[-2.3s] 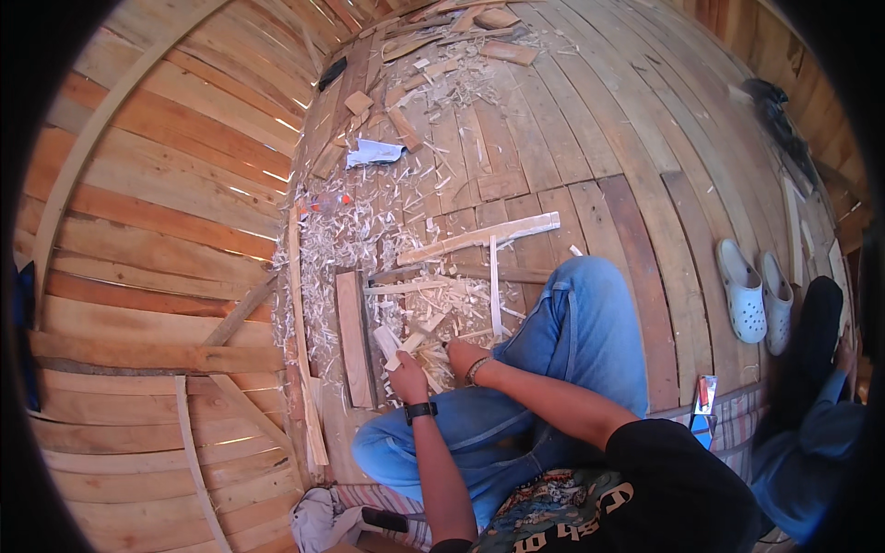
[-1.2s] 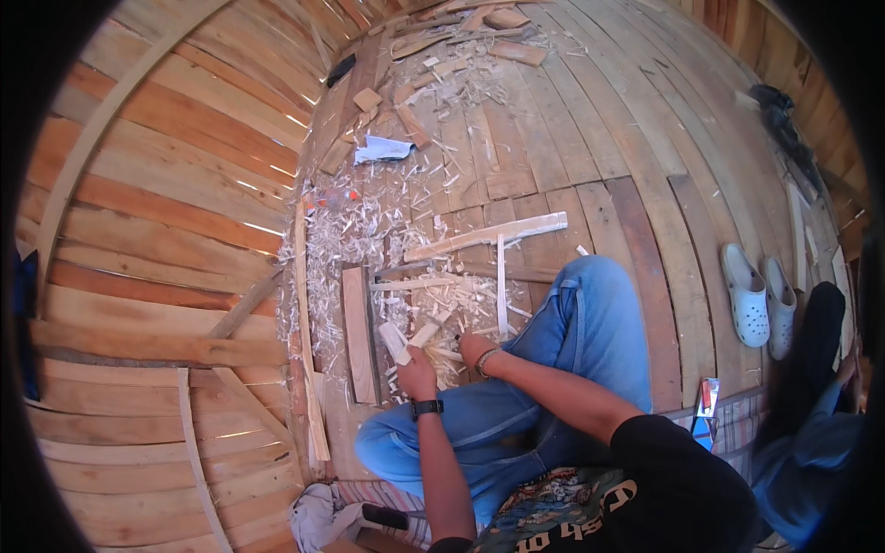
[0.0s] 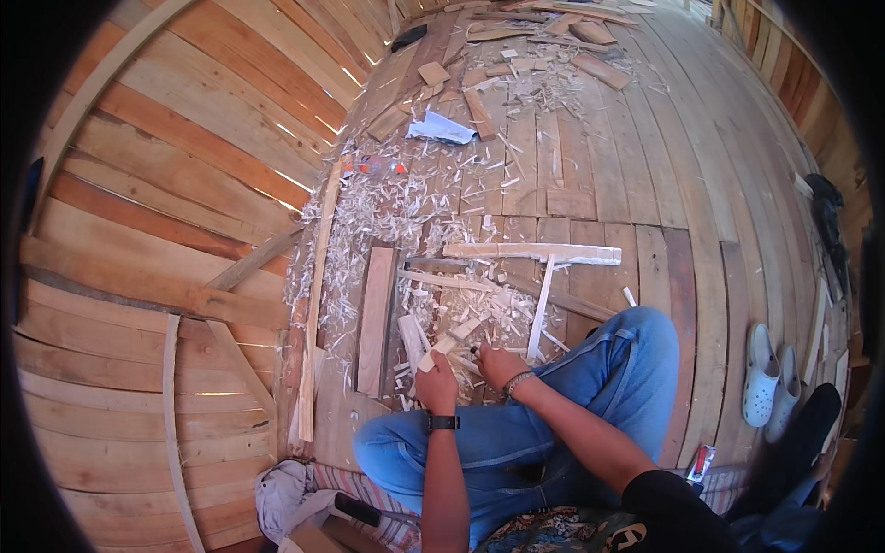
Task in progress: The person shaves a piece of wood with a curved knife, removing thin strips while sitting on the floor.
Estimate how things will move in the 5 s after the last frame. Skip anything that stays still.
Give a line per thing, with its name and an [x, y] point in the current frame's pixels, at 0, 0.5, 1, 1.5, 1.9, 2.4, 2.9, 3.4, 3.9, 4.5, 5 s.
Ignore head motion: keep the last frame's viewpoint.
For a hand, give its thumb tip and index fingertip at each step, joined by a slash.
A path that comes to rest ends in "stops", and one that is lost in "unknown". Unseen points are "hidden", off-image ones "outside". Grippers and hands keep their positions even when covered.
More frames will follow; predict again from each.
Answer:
curved knife with wooden handle: [467, 346] [473, 344] [481, 343] [489, 338] [483, 341] [488, 337] [490, 338] [486, 334] [476, 339] stops

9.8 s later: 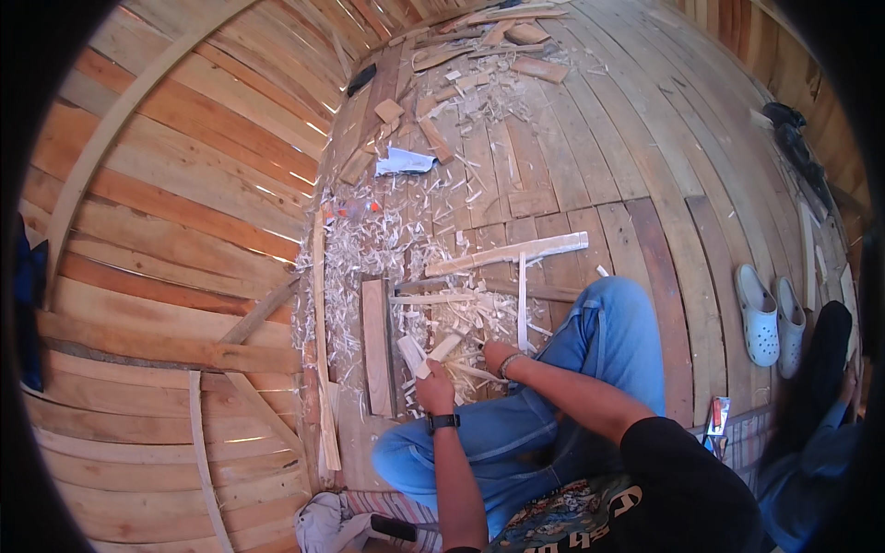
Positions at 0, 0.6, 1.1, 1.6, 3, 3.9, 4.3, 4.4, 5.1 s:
curved knife with wooden handle: [476, 344] [477, 341] [478, 343] [481, 339] [488, 246] [541, 210] [529, 218] [524, 223] [527, 232]
flat pale wood strip: [444, 350] [444, 349] [443, 350] [446, 348] [414, 349] [504, 324] [504, 340] [502, 342] [497, 347]
left hand: [430, 363]/[432, 368] [430, 360]/[433, 366] [429, 360]/[434, 368] [432, 357]/[438, 366] [398, 394]/[429, 401] [491, 404]/[512, 398] [507, 412]/[508, 407] stops
right hand: [489, 362]/[489, 355] [489, 355]/[492, 349] [484, 359]/[491, 351] [491, 358]/[492, 352] [470, 282]/[478, 288] [520, 261]/[530, 255] [518, 276]/[524, 268] [515, 287]/[522, 274] [510, 287]/[523, 275]

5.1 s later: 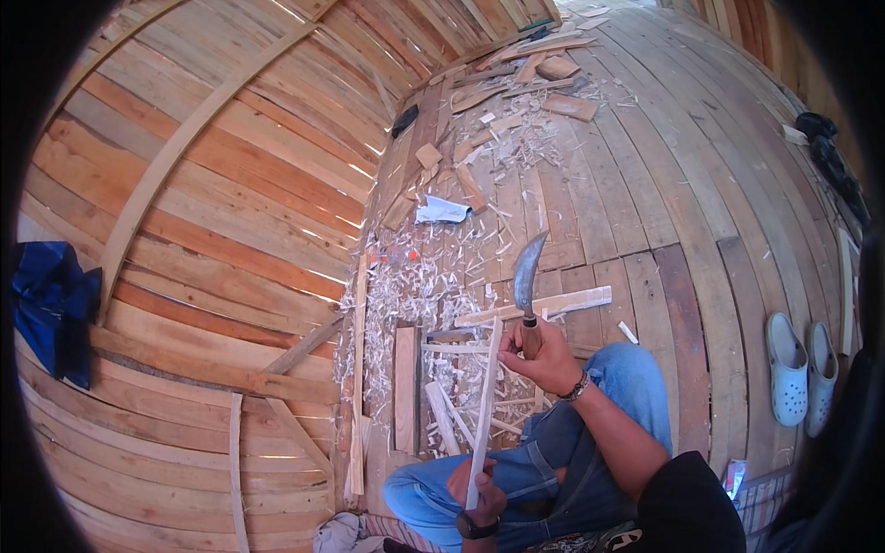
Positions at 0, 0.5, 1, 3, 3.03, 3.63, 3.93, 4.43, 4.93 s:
curved knife with wooden handle: [526, 303] [534, 303] [538, 291] [543, 296] [541, 297] [517, 312] [528, 304] [558, 285] [565, 283]
flat pale wood strip: [487, 411] [488, 411] [467, 416] [479, 414] [479, 414] [480, 416] [487, 419] [498, 399] [494, 387]
left hand: [481, 472]/[491, 465] [480, 472]/[493, 468] [454, 479]/[474, 471] [465, 475]/[486, 471] [464, 474]/[485, 471] [480, 470]/[490, 468] [491, 467]/[487, 456] [481, 465]/[483, 465] [455, 458]/[467, 454]
right hand: [505, 356]/[519, 345] [506, 349]/[520, 339] [513, 338]/[523, 328] [508, 341]/[523, 329] [506, 343]/[522, 328] [491, 380]/[500, 324] [498, 371]/[504, 317] [517, 331]/[539, 321] [525, 323]/[546, 317]

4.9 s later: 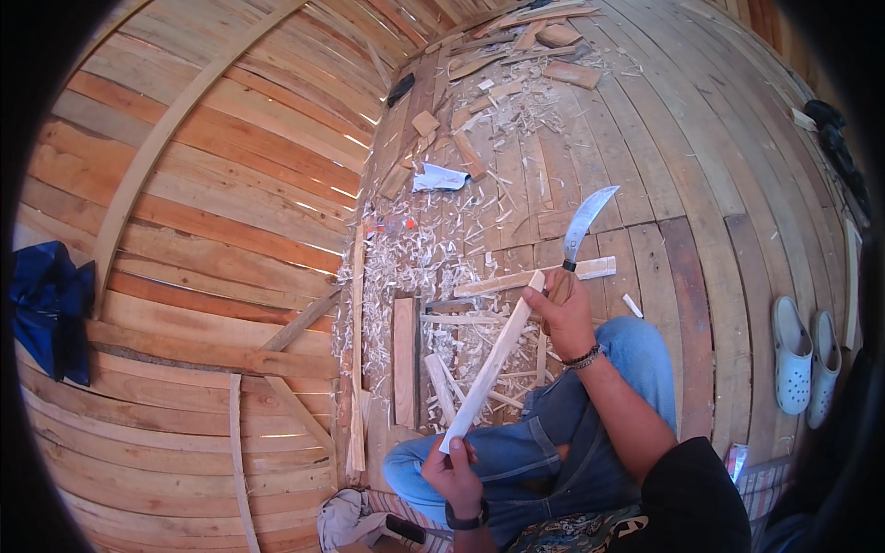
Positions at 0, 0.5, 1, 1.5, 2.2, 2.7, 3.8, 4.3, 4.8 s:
curved knife with wooden handle: [570, 253] [560, 259] [507, 297] [533, 273] [531, 277] [523, 280] [529, 281] [510, 298] [486, 319]
flat pale wood strip: [495, 362] [519, 340] [516, 400] [526, 386] [536, 380] [508, 368] [502, 369] [489, 362] [426, 382]
left hand: [455, 437]/[467, 433] [491, 420]/[466, 405] [505, 397]/[499, 385] [534, 426]/[532, 404] [558, 429]/[556, 409] [528, 418]/[517, 403] [511, 414]/[492, 399] [507, 381]/[490, 375] [408, 384]/[423, 382]
right hand: [527, 294]/[550, 288] [514, 309]/[537, 297] [493, 355]/[506, 339] [510, 336]/[525, 319] [520, 321]/[526, 313] [507, 331]/[515, 319] [501, 330]/[517, 319] [488, 352]/[505, 333] [498, 384]/[503, 360]

